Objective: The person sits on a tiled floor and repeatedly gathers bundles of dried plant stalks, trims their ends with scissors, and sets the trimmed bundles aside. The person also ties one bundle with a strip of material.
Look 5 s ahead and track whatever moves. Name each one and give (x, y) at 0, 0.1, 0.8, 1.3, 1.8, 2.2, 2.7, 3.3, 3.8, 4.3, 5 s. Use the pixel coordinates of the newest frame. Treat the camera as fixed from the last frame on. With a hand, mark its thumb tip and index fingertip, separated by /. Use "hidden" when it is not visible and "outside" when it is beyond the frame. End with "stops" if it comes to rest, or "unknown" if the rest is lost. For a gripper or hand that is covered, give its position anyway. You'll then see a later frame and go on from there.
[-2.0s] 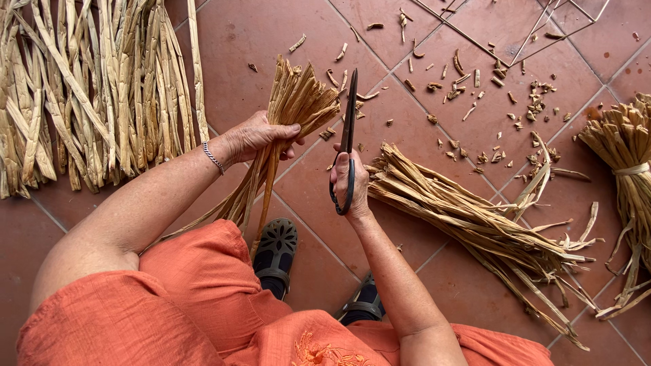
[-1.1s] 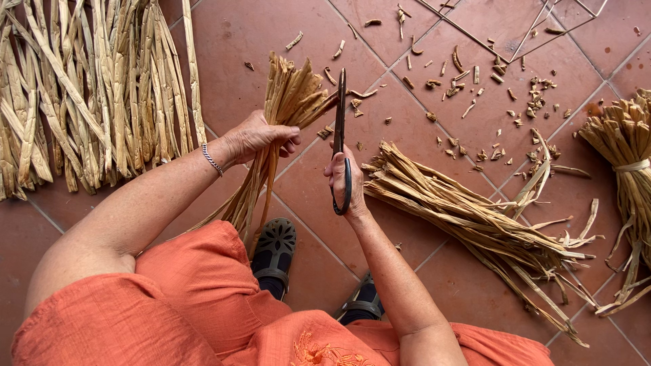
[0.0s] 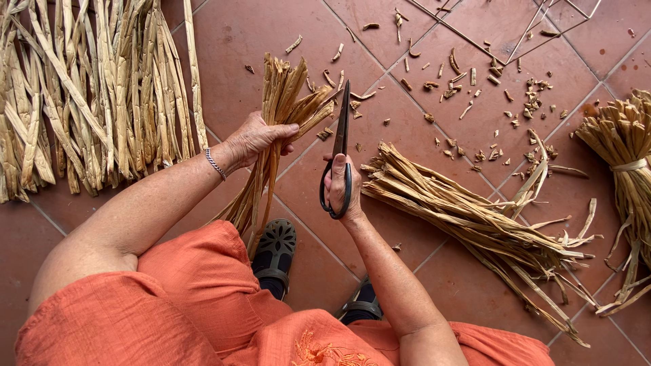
black-handled metal scissors: (340, 153) (341, 152) (333, 154) (330, 153) (329, 157) (362, 146) (323, 161) (329, 165) stops
bundle of dried stalks: (267, 155) (267, 154) (271, 159) (270, 159) (270, 160) (270, 160) (287, 131) (426, 150) (225, 211) (635, 72) (469, 220)
left hand: (295, 127)/(293, 127) (292, 124)/(291, 128) (300, 135)/(298, 134) (297, 130)/(299, 132) (298, 131)/(298, 132) (300, 144)/(296, 143) (319, 90)/(315, 97) (295, 138)/(283, 114) (282, 159)/(289, 135) (280, 146)/(277, 134) (262, 172)/(262, 158)
right hand: (341, 156)/(325, 161) (341, 155)/(327, 157) (332, 160)/(323, 153) (334, 159)/(317, 149) (335, 157)/(315, 167) (359, 134)/(347, 149) (307, 166)/(321, 149) (440, 118)/(441, 113) (235, 171)/(228, 167) (650, 96)/outside (484, 230)/(476, 218)

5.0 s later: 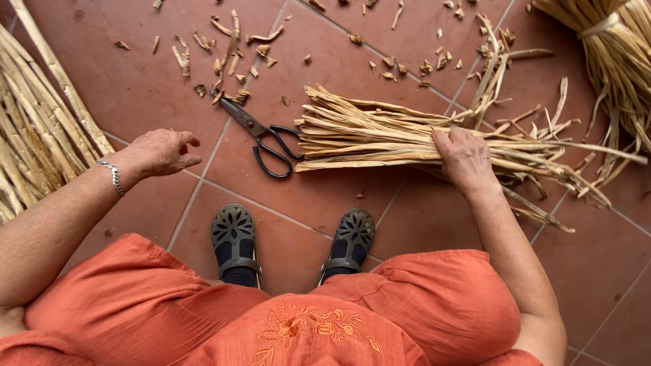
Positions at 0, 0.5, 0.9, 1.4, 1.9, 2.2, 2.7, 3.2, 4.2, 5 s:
bundle of dried stalks: hidden hidden hidden hidden (71, 66) (60, 50) (68, 52) (212, 39) (228, 108) outside
left hand: (198, 159)/(195, 143) (194, 165)/(190, 146) (183, 159)/(174, 145) (64, 126)/(65, 135) (142, 117)/(74, 116) (140, 122)/(89, 114) (115, 109)/(94, 107) (266, 105)/(259, 84) (244, 87)/(258, 88) (209, 46)/(172, 0)
right hand: (450, 148)/(439, 138) (411, 183)/(422, 123) (410, 177)/(418, 116) (396, 187)/(378, 137) (335, 191)/(310, 152) (335, 183)/(314, 147) (331, 178)/(311, 143) (289, 97)/(296, 79) (285, 192)/(293, 175) (211, 103)/(204, 98)

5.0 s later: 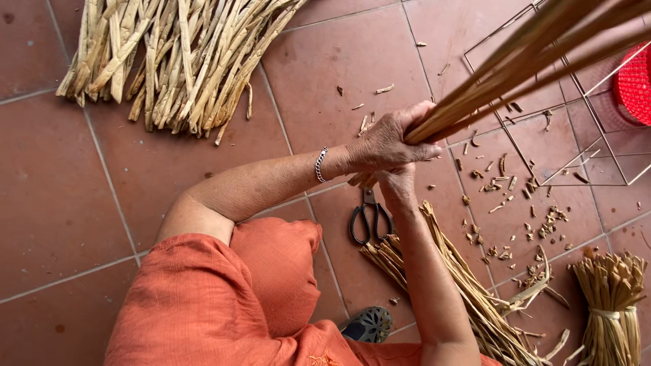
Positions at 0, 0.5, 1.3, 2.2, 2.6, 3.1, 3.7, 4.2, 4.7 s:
black-handled metal scissors: (368, 203) (368, 203) (363, 202) (448, 173) (466, 170) (475, 171) (477, 165) (465, 164) (469, 166)
bundle of dried stalks: (458, 107) (437, 130) (342, 103) (336, 125) (344, 134) (345, 133) (344, 140) stops
left hand: (439, 155)/(442, 123) (416, 166)/(428, 120) (368, 93)/(363, 99) (347, 133)/(342, 138) (346, 150)/(339, 152) (344, 151)/(337, 155) (341, 160)/(334, 161) (340, 159)/(331, 160) (338, 158)/(329, 158)
right hand: (368, 164)/(366, 158) (359, 153)/(363, 140) (355, 227)/(369, 214) (454, 181)/(430, 168) (474, 178)/(448, 164) (478, 180)/(460, 164) (475, 175)/(469, 160) (471, 174)/(445, 174) (475, 176)/(451, 163)

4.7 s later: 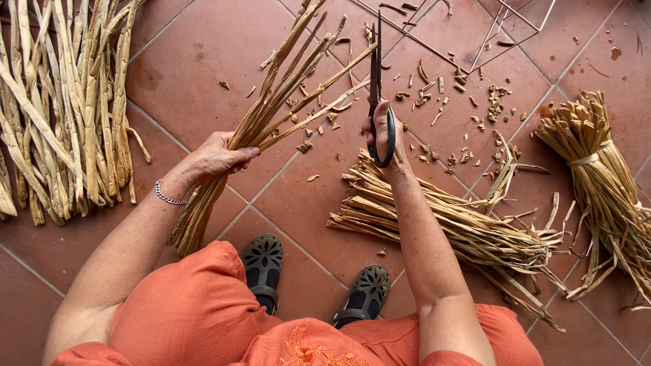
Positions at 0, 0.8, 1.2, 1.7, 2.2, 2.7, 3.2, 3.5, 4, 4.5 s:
black-handled metal scissors: (377, 96) (368, 103) (366, 106) (389, 88) (386, 94) (370, 100) (377, 99) (357, 105) (342, 114) (370, 109)
bundle of dried stalks: (252, 132) (250, 138) (253, 140) (259, 140) (262, 151) (264, 155) (252, 146) (240, 140) (248, 142) (227, 131)
left hand: (258, 153)/(251, 156) (255, 157)/(254, 161) (259, 161)/(254, 165) (261, 161)/(256, 165) (264, 167)/(262, 171) (266, 170)/(270, 170) (259, 151)/(259, 164) (239, 124)/(253, 152) (250, 131)/(254, 159) (247, 135)/(242, 136)
right hand: (386, 103)/(368, 99) (380, 112)/(364, 99) (371, 112)/(356, 115) (404, 100)/(377, 85) (387, 103)/(369, 101) (375, 107)/(362, 110) (383, 103)/(362, 103) (369, 112)/(347, 105) (347, 119)/(341, 109) (380, 108)/(358, 110)

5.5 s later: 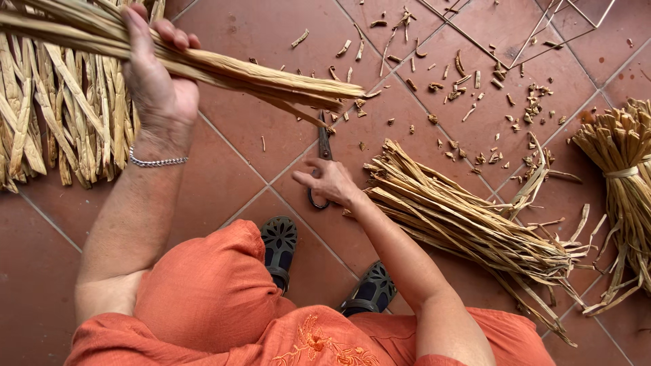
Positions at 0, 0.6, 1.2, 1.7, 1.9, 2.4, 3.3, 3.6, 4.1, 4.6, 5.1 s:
black-handled metal scissors: (323, 155) (323, 155) (323, 155) (326, 161) (325, 162) (325, 146) (328, 145) (334, 144) (319, 144) (327, 142) (332, 138)
bundle of dried stalks: (178, 59) (279, 117) (293, 157) (264, 160) (258, 157) (255, 157) (264, 163) stops
left hand: (127, 14)/(153, 22) (261, 112)/(286, 125) (318, 174)/(310, 121) (281, 134)/(283, 138) (277, 135)/(274, 136) (275, 125)/(271, 129) (290, 138)/(285, 141) (288, 139)/(283, 144) (281, 129)/(283, 130) (288, 140)/(286, 140) (283, 131)/(286, 139)
right hand: (295, 176)/(306, 161) (360, 108)/(354, 111) (308, 145)/(308, 133) (320, 190)/(332, 167) (322, 187)/(337, 167) (324, 154)/(322, 151) (331, 147)/(319, 153) (338, 144)/(323, 152) (325, 147)/(310, 151) (333, 144)/(316, 146) (339, 144)/(318, 143)

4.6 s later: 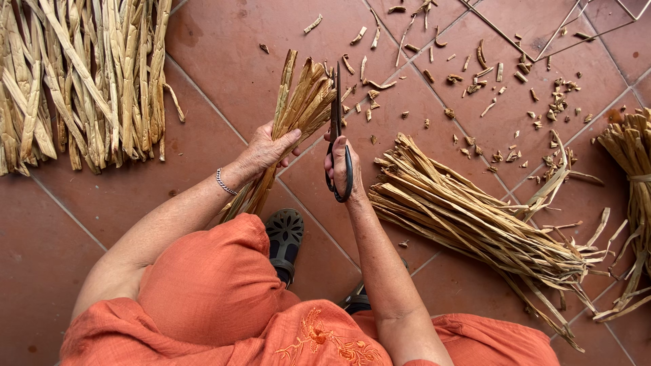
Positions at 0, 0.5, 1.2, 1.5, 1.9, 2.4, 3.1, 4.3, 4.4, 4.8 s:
black-handled metal scissors: (338, 136) (343, 133) (332, 137) (339, 135) (332, 135) (338, 139) (324, 141) (318, 138) (317, 138) (326, 135)
left hand: (297, 131)/(295, 131) (292, 122)/(295, 130) (304, 139)/(301, 149) (295, 125)/(299, 138) (294, 125)/(300, 133) (300, 134)/(301, 146) (288, 123)/(289, 130) (294, 130)/(286, 104) (293, 132)/(285, 107) (303, 145)/(299, 115)
right hand: (343, 137)/(326, 138) (349, 137)/(328, 135) (331, 141)/(323, 141) (341, 139)/(325, 139) (332, 138)/(330, 128) (337, 139)/(328, 143) (327, 144)/(314, 145) (325, 145)/(314, 133) (322, 144)/(313, 135) (330, 140)/(321, 138)

